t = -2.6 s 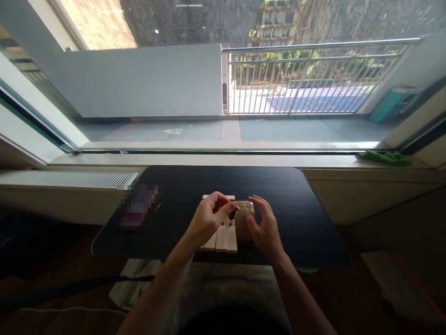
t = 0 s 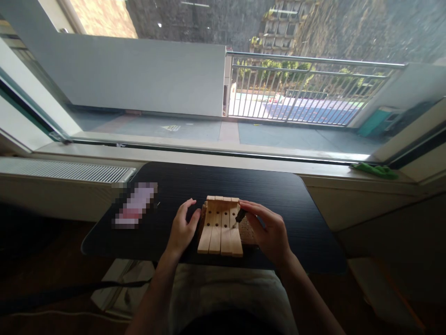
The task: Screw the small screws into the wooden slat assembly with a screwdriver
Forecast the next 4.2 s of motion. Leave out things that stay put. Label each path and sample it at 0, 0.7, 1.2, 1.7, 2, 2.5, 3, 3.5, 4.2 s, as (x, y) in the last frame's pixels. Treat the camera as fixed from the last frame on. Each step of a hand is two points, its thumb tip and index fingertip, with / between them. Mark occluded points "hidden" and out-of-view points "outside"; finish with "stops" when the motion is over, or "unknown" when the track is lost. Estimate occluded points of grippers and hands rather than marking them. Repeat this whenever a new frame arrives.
left hand: (197, 209)/(196, 203) (204, 215)/(206, 209) (204, 214)/(202, 209) (202, 213)/(200, 219) (204, 214)/(204, 214) stops
right hand: (249, 213)/(237, 205) (245, 211)/(238, 208) (244, 210)/(243, 210) (248, 214)/(242, 211) (247, 215)/(240, 213) (248, 212)/(244, 217) (245, 213)/(247, 217) (246, 215)/(252, 219) (243, 215)/(253, 219)

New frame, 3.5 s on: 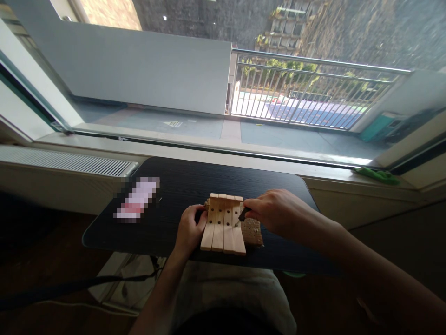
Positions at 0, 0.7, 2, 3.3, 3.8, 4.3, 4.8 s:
left hand: (205, 212)/(205, 210) (204, 213)/(205, 210) (204, 213)/(205, 210) (205, 212)/(206, 210) (205, 212)/(202, 211) (205, 212)/(202, 218) (203, 212)/(201, 219)
right hand: (248, 214)/(254, 218) (245, 214)/(255, 218) (244, 209)/(249, 212) (241, 209)/(252, 214) (239, 206)/(256, 214) (240, 214)/(242, 215) (247, 219)/(240, 217)

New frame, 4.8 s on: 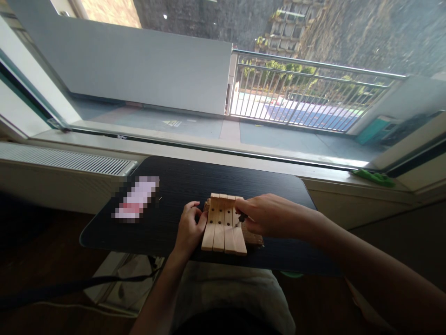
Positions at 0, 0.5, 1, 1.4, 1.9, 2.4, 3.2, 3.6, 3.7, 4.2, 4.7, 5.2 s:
left hand: (203, 212)/(201, 219) (204, 214)/(202, 220) (204, 213)/(202, 219) (204, 214)/(202, 220) (204, 214)/(203, 220) (204, 214)/(203, 220) (205, 212)/(204, 210) stops
right hand: (247, 219)/(240, 217) (246, 218)/(241, 215) (244, 215)/(240, 217) (240, 214)/(241, 214) (239, 216)/(243, 208) (237, 213)/(247, 207) (252, 218)/(243, 215) (249, 215)/(242, 217) (247, 217)/(242, 219) (250, 218)/(240, 215) (246, 219)/(242, 211) (242, 218)/(244, 213)

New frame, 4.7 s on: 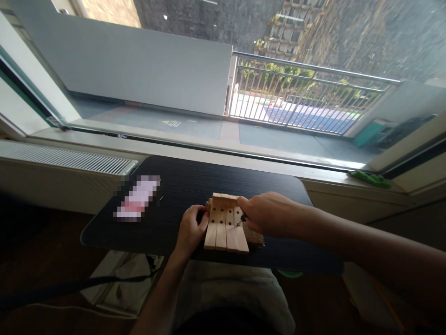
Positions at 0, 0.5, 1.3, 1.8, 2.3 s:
right hand: (248, 218)/(243, 211) (244, 217)/(246, 212) (240, 215)/(247, 214) (240, 213)/(239, 203) (250, 215)/(242, 214)

